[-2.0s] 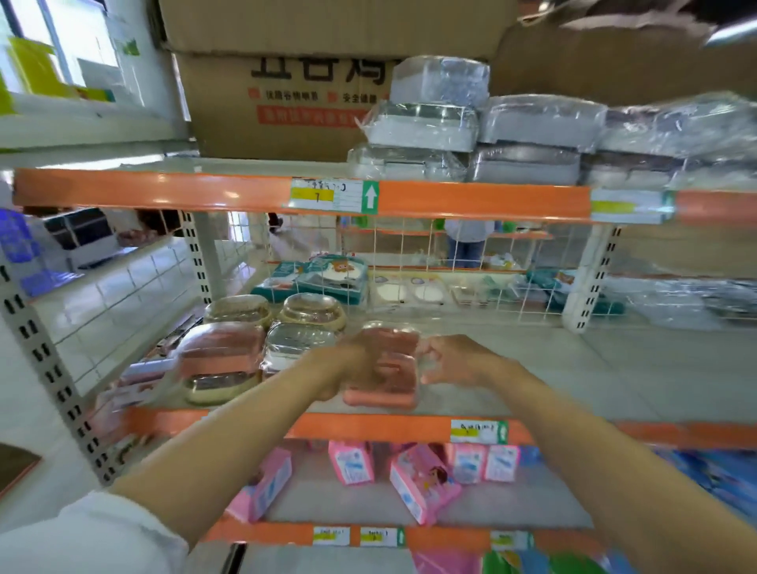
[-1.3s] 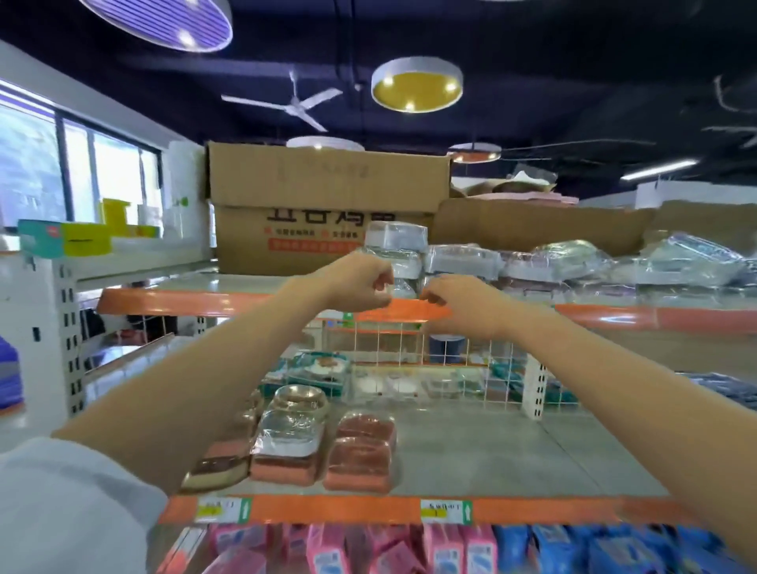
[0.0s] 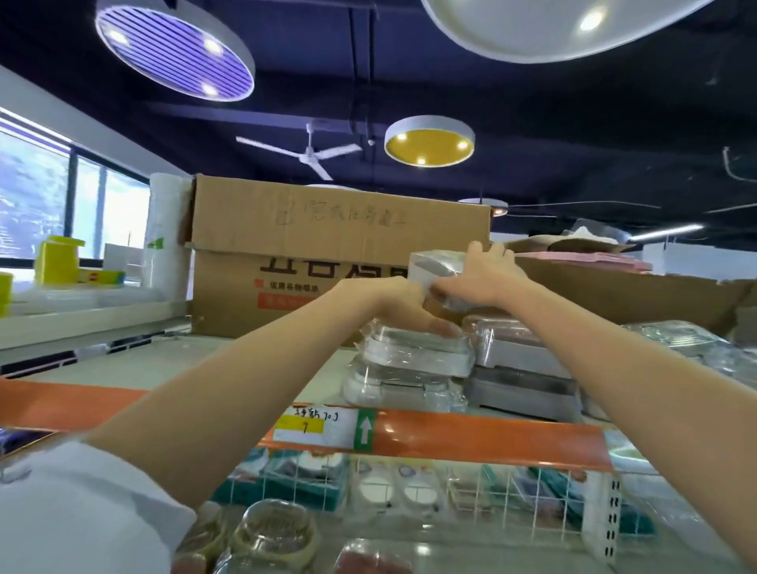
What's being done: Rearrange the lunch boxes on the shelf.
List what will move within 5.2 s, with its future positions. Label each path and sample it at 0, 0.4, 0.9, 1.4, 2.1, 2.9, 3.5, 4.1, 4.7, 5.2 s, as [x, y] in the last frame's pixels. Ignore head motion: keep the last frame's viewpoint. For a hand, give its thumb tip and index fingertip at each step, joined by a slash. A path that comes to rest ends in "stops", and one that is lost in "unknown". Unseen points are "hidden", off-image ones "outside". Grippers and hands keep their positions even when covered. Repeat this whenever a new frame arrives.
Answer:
gray box with clear lid: [442, 277] [484, 286] [497, 296] outside [459, 563] [362, 548] [371, 549] stops
white box with ribbed clear lid: [415, 349] [414, 349] [426, 325] outside outside outside outside outside stops
clear ribbed box with latch: [403, 389] [403, 389] [403, 389] [403, 389] [403, 389] [403, 389] [403, 389] [403, 389] [403, 389] [355, 374]
left hand: [461, 329]/[446, 305] [452, 358]/[428, 339] [462, 369]/[400, 285] outside/[396, 508] outside/[387, 573] outside outside [453, 573]/[444, 560] [433, 390]/[402, 343] [379, 389]/[364, 341]
right hand: [429, 284]/[472, 243] [476, 296]/[515, 253] [483, 329]/[554, 275] outside outside/[491, 567] outside/[379, 516] outside/[427, 558] outside [448, 349]/[453, 328] [394, 334]/[414, 315]

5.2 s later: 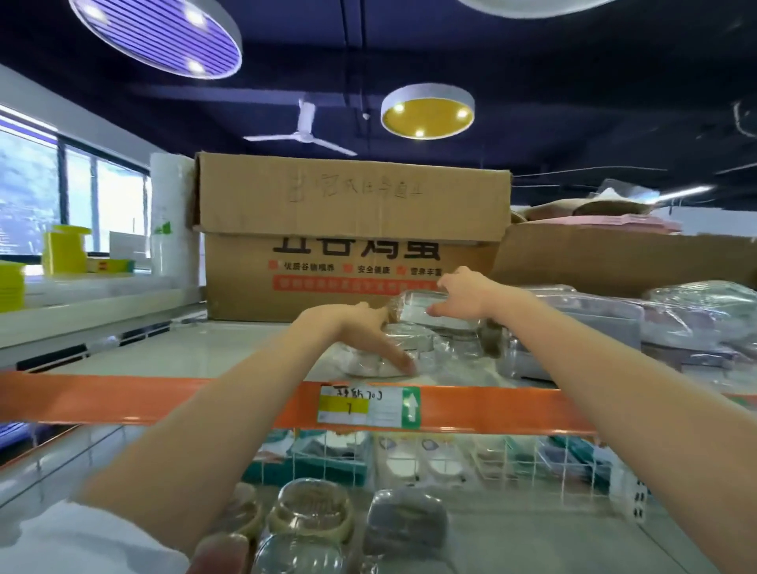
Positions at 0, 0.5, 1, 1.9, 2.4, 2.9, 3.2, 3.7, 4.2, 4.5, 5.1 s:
clear ribbed box with latch: [388, 352] [385, 352] [426, 309] [575, 507] [643, 449] [638, 429] [679, 504] outside outside outside outside
white ribbed box with latch: [435, 311] [437, 311] [459, 264] [575, 368] [586, 319] [579, 314] [622, 351] [682, 510] [658, 573] [587, 552] [486, 558]
left hand: [415, 366]/[391, 317] [414, 366]/[385, 318] [450, 355]/[392, 278] outside/[499, 417] [679, 522]/[558, 370] [664, 497]/[558, 348] [687, 565]/[599, 405] outside/[579, 558] outside outside outside
right hand: [423, 309]/[440, 288] [428, 321]/[438, 284] [451, 298]/[503, 250] [607, 451]/[615, 329] [608, 379]/[626, 301] [604, 361]/[622, 299] [653, 418]/[666, 325] outside/[737, 491] outside/[675, 531] outside/[600, 524] outside/[493, 520]

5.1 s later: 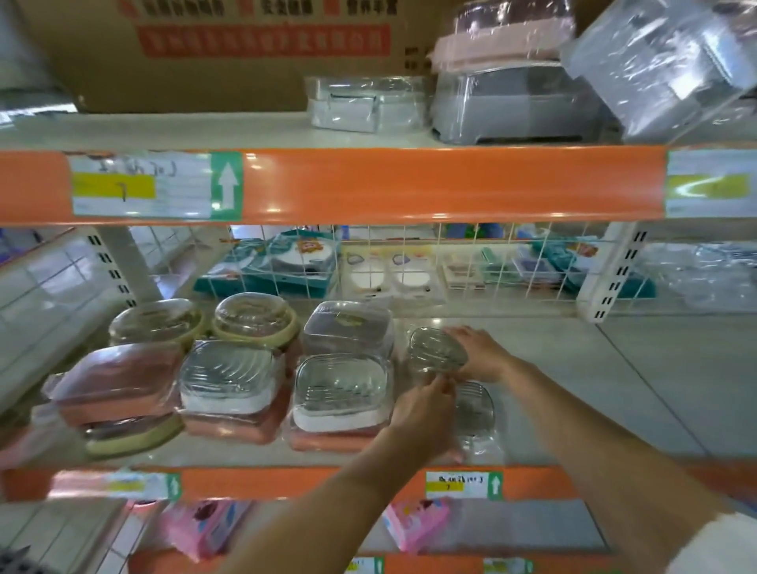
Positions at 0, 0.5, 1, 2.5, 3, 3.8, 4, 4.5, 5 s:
clear ribbed box with latch: [465, 417] [463, 417] [465, 438] stops
clear ribbed box with white base: [367, 104] [367, 104] [367, 104] [367, 104] [362, 115] outside outside [574, 384] [490, 400]
pink oval box: [503, 33] [503, 33] [503, 33] [499, 39] [500, 43] outside outside outside [638, 377]
left hand: [454, 433]/[448, 379] [464, 440]/[452, 386] [552, 402]/[536, 357] [419, 84]/[393, 81] [412, 101]/[376, 73] outside [580, 38]/outside [643, 488]/[484, 278] [517, 455]/[473, 348]
right hand: [439, 375]/[443, 325] [494, 409]/[500, 364] [582, 453]/[570, 385] [486, 17]/outside [477, 43]/outside outside outside outside [611, 409]/[644, 308]

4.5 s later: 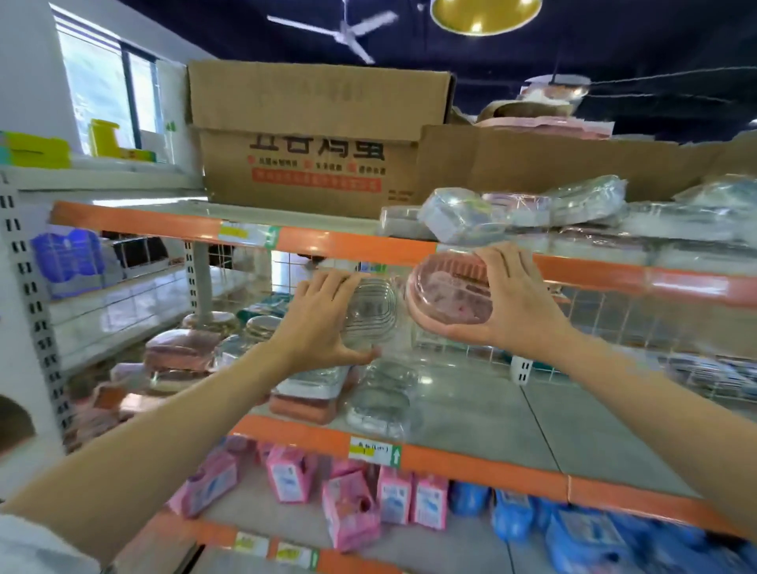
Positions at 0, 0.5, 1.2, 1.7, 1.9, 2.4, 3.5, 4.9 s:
clear ribbed box with white base: [368, 310] [383, 371] [387, 388] [387, 391] [387, 393] [377, 394] stops
pink oval box: [454, 292] [466, 369] [408, 351] [388, 357] [389, 355] hidden [392, 358] [392, 358]
gray box with yellow label: [461, 217] [461, 217] [461, 217] [461, 217] [461, 217] [461, 217] [470, 213] [419, 175]
gray box with yellow label: [403, 221] [403, 221] [403, 221] [403, 221] [403, 221] [403, 221] [403, 221] [482, 198]
left hand: [383, 347]/[355, 279] [392, 403]/[383, 345] [388, 405]/[394, 370] [386, 405]/[393, 363] [387, 410]/[394, 371] [423, 368]/[430, 353] [486, 231]/[461, 190] [424, 213]/[412, 140]
right hand: [434, 319]/[470, 259] [443, 380]/[478, 334] [383, 352]/[416, 330] [382, 360]/[399, 339] [401, 367]/[404, 348] [456, 384]/[456, 362] [505, 225]/[508, 200] [466, 218]/[502, 163]

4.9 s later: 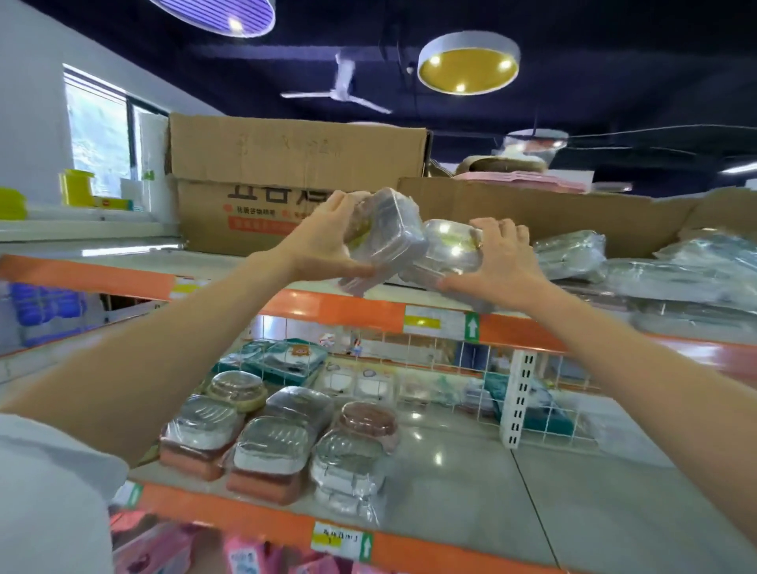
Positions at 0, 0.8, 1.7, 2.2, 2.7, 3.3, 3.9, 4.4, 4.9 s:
gray box with yellow label: [382, 234] [495, 438] [436, 494] [436, 492] [437, 500] stops
gray box with yellow label: [452, 257] [594, 429] [489, 464] [436, 451] stops
left hand: [388, 274]/[376, 197] [486, 485]/[484, 386] [437, 510]/[442, 480] [435, 518]/[449, 475] [439, 494]/[436, 480] [494, 433]/[496, 430] [462, 281]/[455, 280] [418, 261]/[401, 252] [426, 281]/[409, 252]
right hand: [435, 279]/[473, 221] [595, 492]/[619, 398] [475, 470]/[494, 442] [438, 451]/[434, 435] [466, 472]/[472, 455] [527, 484]/[524, 455] [522, 315]/[518, 280] [476, 253]/[495, 234] [462, 264]/[492, 248]

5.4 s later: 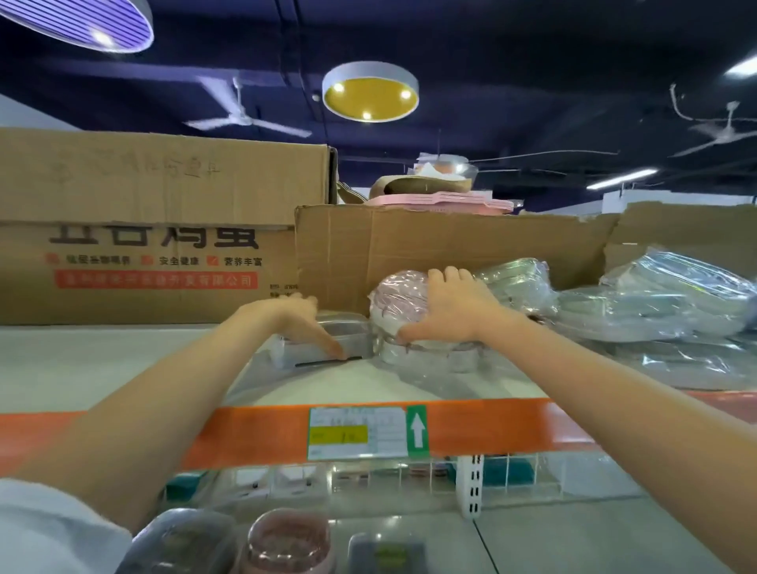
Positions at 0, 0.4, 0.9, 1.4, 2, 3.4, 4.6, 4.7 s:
gray box with yellow label: [325, 341] [369, 277] [497, 460] outside outside outside outside outside
white oval box with mauve lid: [408, 305] [452, 263] [650, 487] outside [507, 573] [388, 540] stops
left hand: [344, 353]/[313, 303] [427, 310]/[341, 247] outside/[440, 403] outside/[409, 571] outside/[388, 560] outside/[389, 560] [524, 367]/[500, 366] [508, 356]/[484, 353]
right hand: [391, 332]/[431, 276] [427, 315]/[485, 224] outside/[624, 403] outside outside/[522, 541] outside/[442, 539] [639, 412]/[611, 358] [612, 390]/[597, 346]

